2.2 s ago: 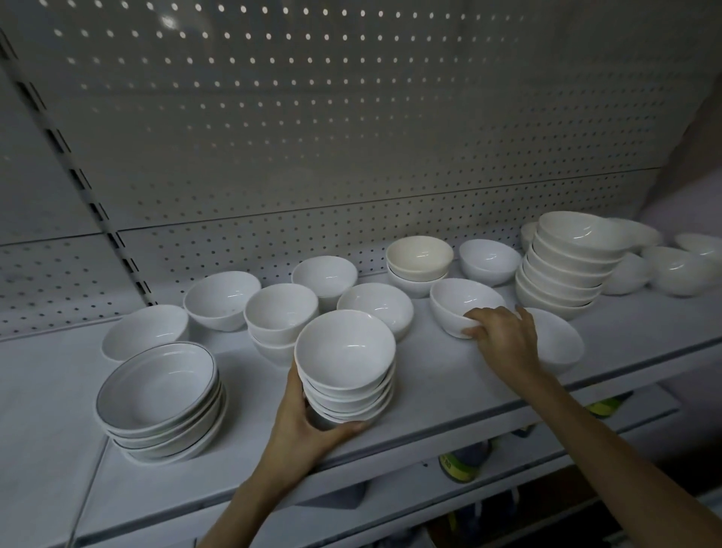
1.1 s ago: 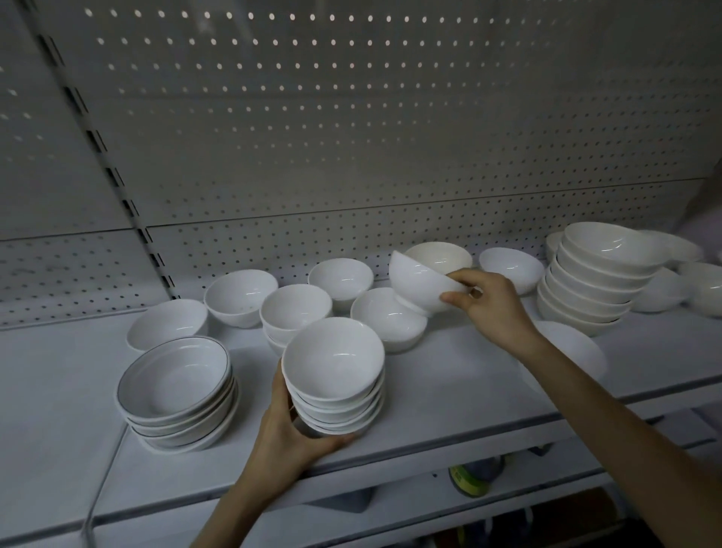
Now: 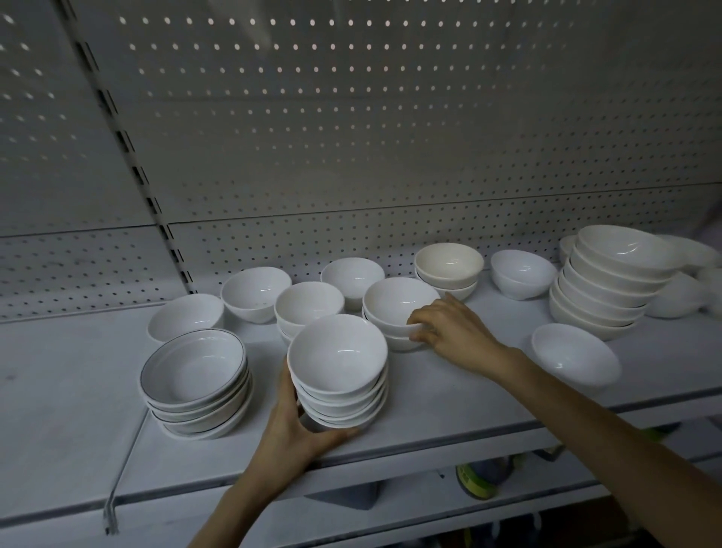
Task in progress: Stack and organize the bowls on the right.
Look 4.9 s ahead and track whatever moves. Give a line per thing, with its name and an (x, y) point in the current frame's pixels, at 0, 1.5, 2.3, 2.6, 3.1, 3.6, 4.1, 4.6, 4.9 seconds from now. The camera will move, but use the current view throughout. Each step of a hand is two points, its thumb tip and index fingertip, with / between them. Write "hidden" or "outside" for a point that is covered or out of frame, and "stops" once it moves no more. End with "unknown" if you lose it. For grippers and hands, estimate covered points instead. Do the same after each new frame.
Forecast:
stack of white bowls: (338, 371) (343, 363) (345, 363) (345, 362) (343, 364) (342, 365) (342, 364) (351, 356) (364, 340)
white bowl: (400, 305) (430, 334) (426, 340) (426, 340) (426, 340) (426, 340) (426, 340) (429, 351) (438, 350)
white bowl: (400, 337) (400, 337) (400, 337) (400, 337) (400, 337) (400, 337) (400, 337) (414, 369) (427, 366)
white bowl: (352, 278) (352, 278) (352, 283) (360, 288) (391, 261) (436, 298) (439, 316) (441, 315) (448, 315)
left hand: (362, 433)/(309, 346) (361, 423)/(318, 344) (361, 418)/(315, 343) (362, 417)/(316, 343) (363, 422)/(319, 343) (360, 423)/(318, 343) (362, 419)/(318, 343) (373, 414)/(323, 342) (390, 389)/(335, 322)
right hand: (408, 332)/(411, 326) (404, 304)/(402, 303) (364, 305)/(365, 310) (377, 288)/(377, 286) (407, 264)/(402, 257) (448, 322)/(442, 312) (449, 345)/(444, 337) (439, 363)/(459, 352) (447, 363)/(472, 351)

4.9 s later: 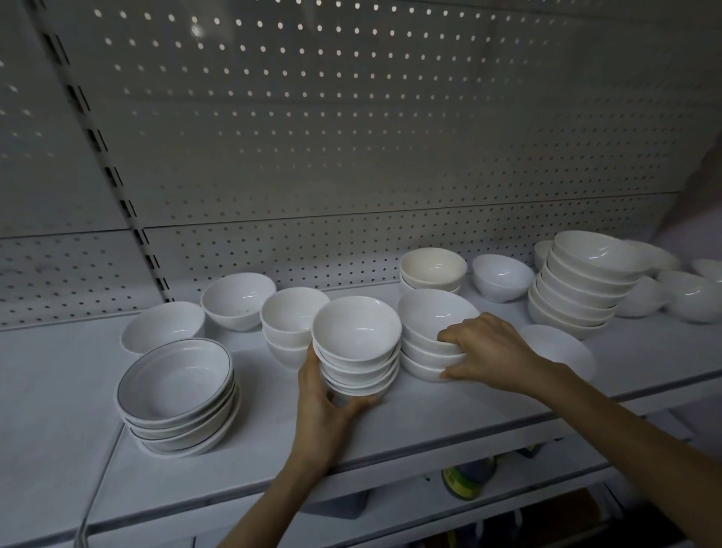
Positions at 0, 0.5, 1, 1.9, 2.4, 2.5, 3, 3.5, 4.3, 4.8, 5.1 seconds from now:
stack of white bowls: (357, 346) (369, 319) (379, 292) (373, 282) stops
white bowl: (430, 354) (446, 347) (447, 350) (416, 366) (408, 375) stops
white bowl: (426, 371) (443, 368) (443, 369) (418, 386) (412, 395) (413, 396) (405, 394) stops
white bowl: (437, 319) (450, 318) (450, 320) (418, 332) (408, 339) (409, 340) (408, 358) stops
white bowl: (238, 299) (238, 299) (238, 299) (238, 299) (238, 299) (238, 299) (238, 299) (232, 296) (230, 283) (224, 239) (298, 236)
left hand: (383, 394)/(326, 328) (393, 355)/(340, 309) (406, 326)/(353, 286) (437, 363)/(383, 312) (416, 372)/(376, 320) (414, 375)/(375, 319) (133, 292)/(145, 269) (210, 317)/(196, 265) (217, 313)/(210, 266) (214, 284)/(199, 207) (289, 284)/(269, 201)
right hand: (437, 367)/(462, 353) (447, 362)/(445, 326) (477, 321)/(473, 304) (431, 335)/(440, 316) (412, 364)/(428, 326) (415, 350)/(433, 311) (269, 313)/(278, 265) (229, 317)/(249, 279) (235, 314)/(231, 269) (224, 285)/(237, 204) (306, 286)/(327, 203)

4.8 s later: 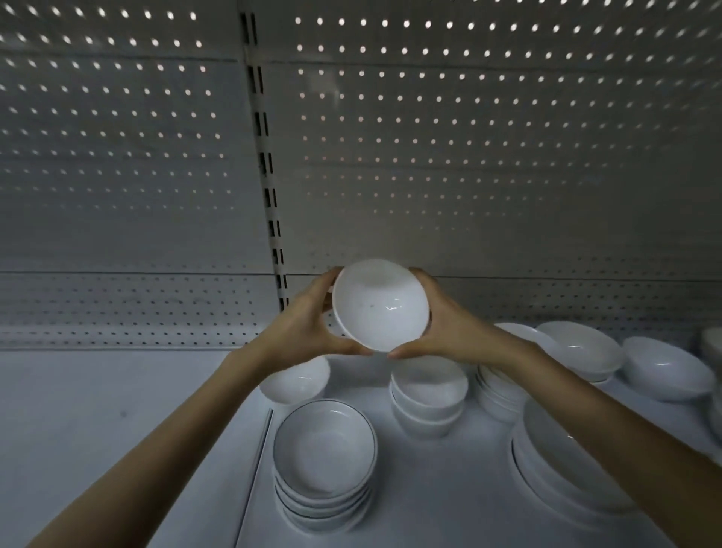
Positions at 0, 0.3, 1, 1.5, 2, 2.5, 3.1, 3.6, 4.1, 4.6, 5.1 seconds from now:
white bowl: (380, 305) (474, 318) (606, 432) (592, 434) (592, 435) (592, 435) (586, 433) stops
cream bowl: (582, 347) (582, 347) (582, 347) (582, 347) (582, 347) (582, 347) (582, 347) (577, 352) (629, 339) outside outside
left hand: (372, 353)/(360, 271) (471, 375)/(444, 277) (597, 469)/(575, 385) (587, 478)/(555, 393) (602, 509)/(551, 397) (618, 528)/(555, 409) (650, 528)/(555, 390) (645, 494)/(580, 402) (690, 442)/(557, 328) outside outside
right hand: (384, 357)/(393, 269) (490, 381)/(509, 285) (659, 492)/(635, 410) (632, 490)/(617, 410) (638, 510)/(616, 426) (610, 522)/(618, 433) (637, 386)/(630, 358) (599, 375)/(613, 381) (663, 372)/(653, 356) outside outside

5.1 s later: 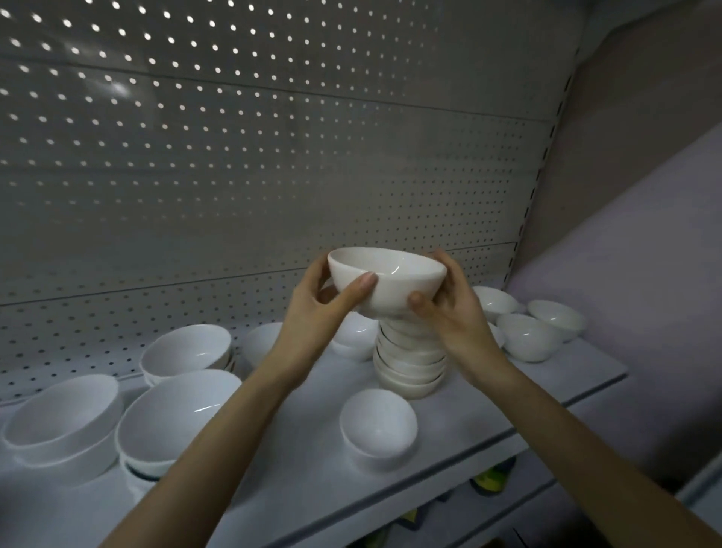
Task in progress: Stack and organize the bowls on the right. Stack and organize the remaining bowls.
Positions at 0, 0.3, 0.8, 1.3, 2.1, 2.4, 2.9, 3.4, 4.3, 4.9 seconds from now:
cream bowl: (387, 279) (421, 273) (432, 293) (425, 299) (428, 307) stops
cream bowl: (557, 319) (557, 319) (557, 319) (557, 319) (557, 319) (557, 319) (557, 319) (556, 316) (582, 295) (562, 297)
left hand: (377, 280)/(356, 256) (415, 278)/(385, 257) (428, 305)/(402, 281) (423, 315)/(402, 285) (425, 381)/(392, 357) (465, 425)/(434, 407) (522, 380)/(488, 343) (474, 345)/(443, 332) (496, 350)/(462, 329) (584, 295)/(552, 277)
right hand: (407, 297)/(416, 266) (441, 286)/(431, 261) (452, 310)/(438, 280) (442, 318)/(431, 287) (489, 362)/(486, 327) (543, 393)/(537, 348) (573, 354)/(573, 333) (560, 333)/(557, 329) (602, 292)/(598, 294) (591, 303)/(603, 297)

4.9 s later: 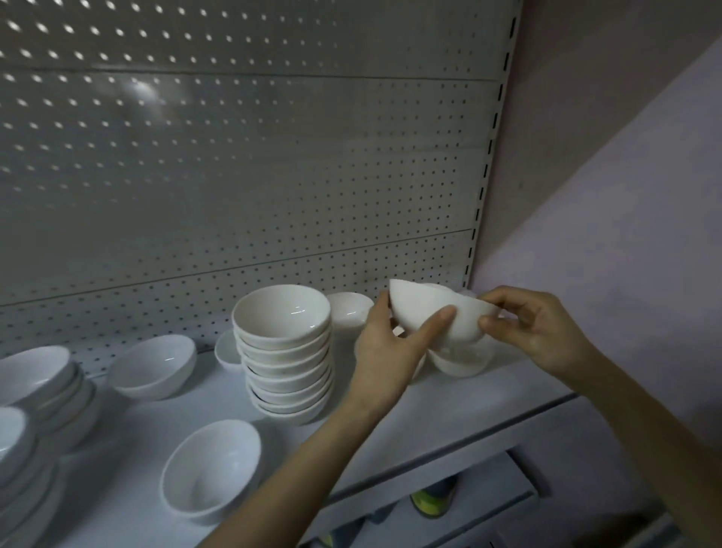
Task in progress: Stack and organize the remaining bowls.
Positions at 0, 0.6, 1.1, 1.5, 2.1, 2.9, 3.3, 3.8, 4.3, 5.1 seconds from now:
cream bowl: (441, 312) (293, 264) (281, 297) stops
cream bowl: (461, 357) (461, 357) (461, 357) (461, 357) (461, 357) (461, 357) (461, 357) (461, 357) (469, 354) (436, 336)
cream bowl: (390, 353) (390, 353) (390, 353) (390, 353) (390, 353) (390, 353) (390, 353) (390, 353) (392, 355) (399, 376)
left hand: (448, 314)/(422, 288) (284, 289)/(257, 240) (267, 327)/(256, 278) (266, 333)/(258, 289) (251, 323)/(248, 290) (278, 422)/(250, 418) (372, 433)/(343, 417) (389, 366)/(347, 342) (376, 368)/(367, 345) (379, 370)/(374, 350)
right hand: (470, 322)/(468, 317) (310, 288)/(320, 246) (292, 323)/(303, 275) (287, 328)/(298, 284) (303, 327)/(309, 284) (393, 393)/(399, 331) (451, 386)/(462, 347) (472, 378)/(489, 377) (495, 361)/(490, 342) (458, 324)/(445, 308)

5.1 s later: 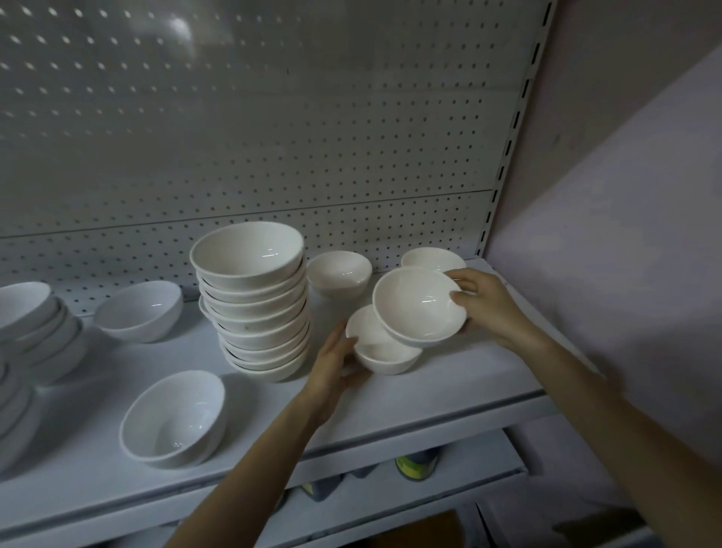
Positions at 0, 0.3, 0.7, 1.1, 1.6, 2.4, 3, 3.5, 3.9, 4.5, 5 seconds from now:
cream bowl: (419, 305) (391, 310) (388, 320) (385, 320) stops
cream bowl: (432, 261) (432, 261) (432, 261) (432, 261) (432, 261) (434, 270) (416, 272) (389, 305) (390, 310) stops
cream bowl: (382, 343) (391, 358) stops
left hand: (359, 336)/(358, 314) (354, 323)/(363, 308) (357, 333)/(358, 313) (351, 323)/(361, 308) (345, 318)/(359, 315) (357, 325)/(354, 300) (353, 318)/(358, 296) (344, 312)/(356, 290) (352, 315)/(354, 292) stops
right hand: (453, 294)/(440, 276) (432, 296)/(413, 281) (426, 305)/(415, 285) (424, 320)/(408, 309) (428, 290)/(423, 298) (456, 279)/(457, 263) (451, 267)/(441, 246) (427, 291)/(409, 272) (431, 298)/(413, 279) (410, 275)/(410, 262) (362, 271)/(369, 251)

